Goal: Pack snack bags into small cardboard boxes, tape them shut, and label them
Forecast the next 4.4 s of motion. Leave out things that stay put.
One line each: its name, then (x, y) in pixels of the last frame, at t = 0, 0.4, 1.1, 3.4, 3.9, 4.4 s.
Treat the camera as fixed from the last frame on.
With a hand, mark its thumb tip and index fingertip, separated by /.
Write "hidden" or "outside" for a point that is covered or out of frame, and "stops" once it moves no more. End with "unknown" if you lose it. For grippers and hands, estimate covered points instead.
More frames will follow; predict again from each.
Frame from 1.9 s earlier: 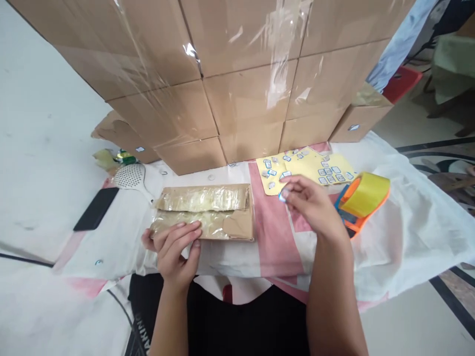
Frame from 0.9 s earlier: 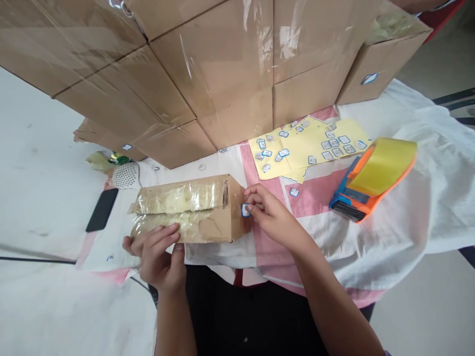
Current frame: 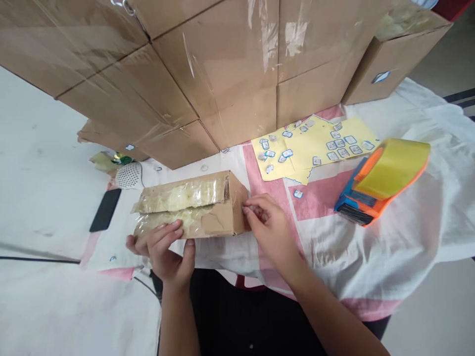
right hand: (246, 210)/(242, 207) (245, 217)/(237, 199) (250, 219)/(239, 203) (389, 130)/(406, 118) (366, 216)/(363, 225) (159, 212)/(170, 217)

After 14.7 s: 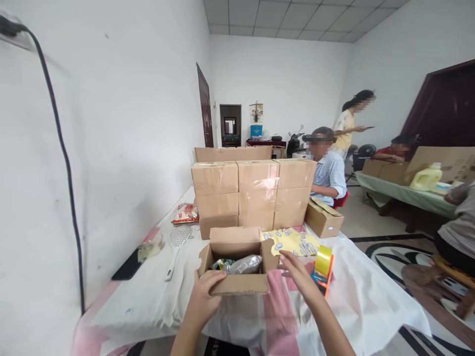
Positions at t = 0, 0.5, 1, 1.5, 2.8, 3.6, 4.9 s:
left hand: (214, 294)/(227, 278) (216, 295)/(212, 280) (219, 276)/(207, 265) (218, 271)/(206, 255) (231, 288)/(232, 271) (225, 287)/(230, 273) (241, 263)/(243, 254)
right hand: (282, 255)/(280, 248) (258, 268)/(250, 267) (272, 273)/(268, 255) (259, 266)/(255, 257) (261, 272)/(252, 263) (273, 250)/(271, 257) (259, 259)/(257, 261)

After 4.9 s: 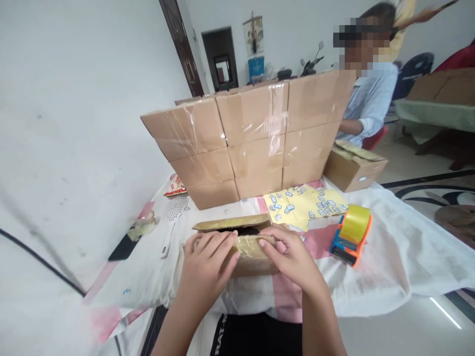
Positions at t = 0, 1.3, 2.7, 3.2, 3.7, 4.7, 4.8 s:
small cardboard box with taped flaps: (237, 247) (245, 258) (255, 265) (258, 267) (251, 267) (236, 263) (236, 267)
left hand: (233, 249)/(236, 235) (234, 235)/(236, 242) (254, 253)/(258, 248) unknown
right hand: (261, 240)/(258, 242) (263, 241)/(261, 247) (277, 245)/(271, 243) (255, 280)/(258, 275) (258, 266)/(264, 272) (255, 287)/(270, 289) (254, 288)/(266, 288)

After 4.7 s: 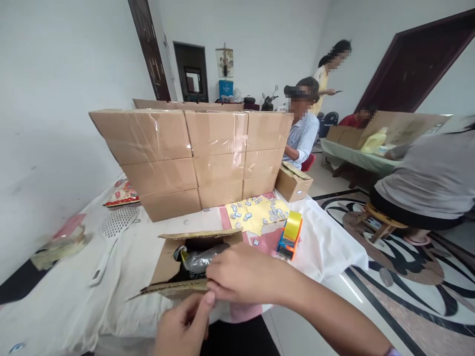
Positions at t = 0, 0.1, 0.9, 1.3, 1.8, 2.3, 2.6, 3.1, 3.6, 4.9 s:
small cardboard box with taped flaps: (193, 269) (193, 272) (187, 277) (187, 278) (187, 275) (186, 275) (177, 282) (178, 273) (170, 273) (192, 265)
strip of yellowish clear tape: hidden hidden hidden hidden hidden hidden (197, 287) (197, 279) (185, 290) (147, 312)
left hand: (212, 296)/(204, 329) (214, 287)/(209, 327) (215, 287)/(214, 308) (206, 294)/(216, 323) (204, 290)/(202, 316) (200, 282)/(204, 312) (199, 286)/(206, 312) (196, 278)/(207, 295) (185, 292)/(204, 307) (135, 340)/outside
right hand: (210, 287)/(223, 287) (209, 288)/(220, 287) (213, 287)/(216, 279) (210, 298)/(216, 289) (196, 313)/(206, 296) (210, 289)/(208, 281) (208, 286)/(206, 280) (208, 262)/(210, 268) (202, 277)/(203, 277) (207, 247)/(222, 247)

